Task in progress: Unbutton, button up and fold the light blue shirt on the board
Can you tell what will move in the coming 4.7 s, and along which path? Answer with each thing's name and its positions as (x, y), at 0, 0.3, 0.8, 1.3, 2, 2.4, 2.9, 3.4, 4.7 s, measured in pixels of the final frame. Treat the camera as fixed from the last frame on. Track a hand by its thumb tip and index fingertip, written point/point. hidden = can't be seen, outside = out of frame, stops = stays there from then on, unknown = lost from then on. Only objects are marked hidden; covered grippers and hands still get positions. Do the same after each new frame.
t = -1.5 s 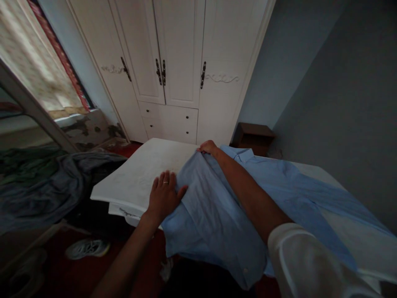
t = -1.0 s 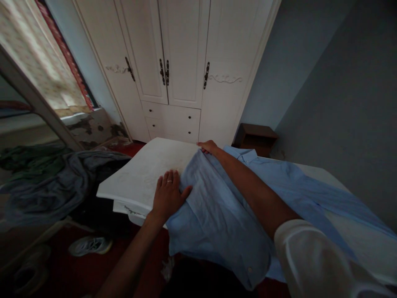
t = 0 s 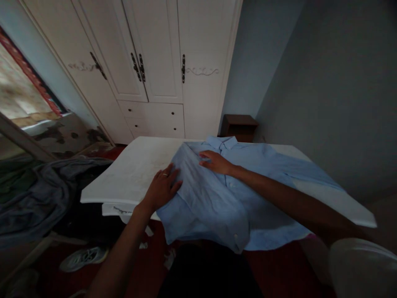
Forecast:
light blue shirt: (234, 190) (231, 190) (230, 192) (228, 187) (221, 188) (224, 184) stops
left hand: (181, 182)/(179, 170) (182, 180)/(178, 169) (221, 164)/(217, 156) (254, 172)/(246, 164) (200, 135)/(195, 137) unknown
right hand: (200, 163)/(197, 156) (261, 187)/(253, 177) (342, 184)/(340, 181) (350, 191)/(344, 190) (299, 168)/(291, 161) (237, 142)/(234, 136) (228, 137)/(226, 134) (229, 137)/(229, 136) (230, 144)/(230, 134)

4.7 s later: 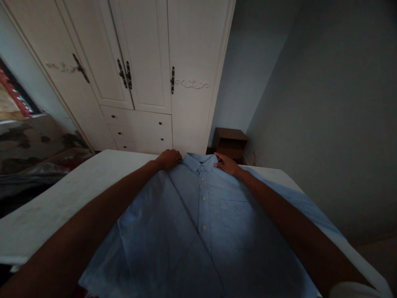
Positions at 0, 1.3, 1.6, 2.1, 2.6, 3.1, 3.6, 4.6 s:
left hand: (182, 161)/(181, 162) (170, 152)/(169, 156) (164, 157)/(157, 162) (166, 158)/(163, 157) (179, 158)/(179, 159) (177, 157)/(177, 157) (175, 157)/(178, 156) (215, 160)/(210, 155)
right hand: (214, 165)/(214, 153) (216, 161)/(215, 160) (213, 158)/(214, 160) (212, 159)/(214, 161) (186, 154)/(192, 160) (189, 154)/(192, 158) (213, 156)/(208, 153) (221, 160)/(220, 157)

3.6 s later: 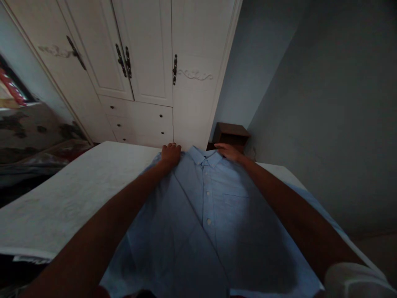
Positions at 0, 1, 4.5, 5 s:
light blue shirt: (208, 209) (203, 209) (201, 242) (193, 218)
left hand: (178, 150)/(180, 150) (219, 155)/(213, 150) outside unknown
right hand: (216, 151)/(211, 147) (224, 155)/(223, 152) (299, 232)/(297, 210) (342, 228)/(336, 215)

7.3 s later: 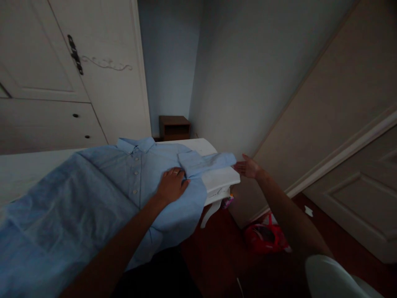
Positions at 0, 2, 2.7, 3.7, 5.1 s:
light blue shirt: (133, 197) (108, 227) (110, 219) (136, 201) (131, 204)
right hand: (241, 154)/(236, 162) (95, 205)/(85, 209) outside (183, 153)/(181, 151) (188, 171)/(185, 161)

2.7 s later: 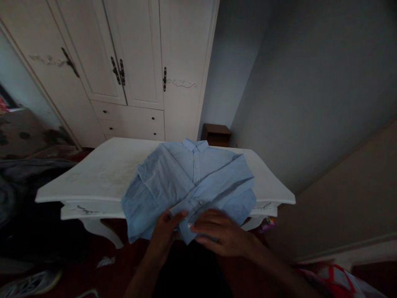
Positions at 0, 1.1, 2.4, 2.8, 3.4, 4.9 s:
light blue shirt: (194, 189) (189, 187) (191, 187) (191, 187) hidden (187, 183)
right hand: (199, 240)/(190, 231) (233, 158)/(230, 156) (239, 175)/(236, 165) (245, 175)/(240, 171) (248, 162)/(237, 154) (224, 151)/(223, 150)

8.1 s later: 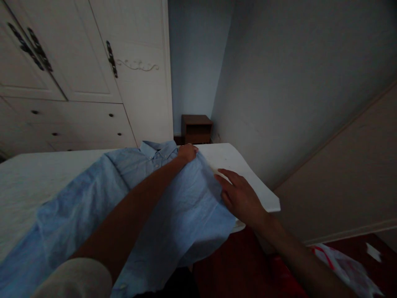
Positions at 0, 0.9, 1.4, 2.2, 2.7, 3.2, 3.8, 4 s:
light blue shirt: (149, 205) (145, 209) (144, 217) (153, 212) (156, 210) (157, 210) (147, 225) (135, 247)
right hand: (224, 189)/(215, 176) (201, 195)/(205, 176) (203, 195)/(205, 177) (207, 191)/(210, 179) (120, 280)/(123, 242) outside/(141, 268) outside outside

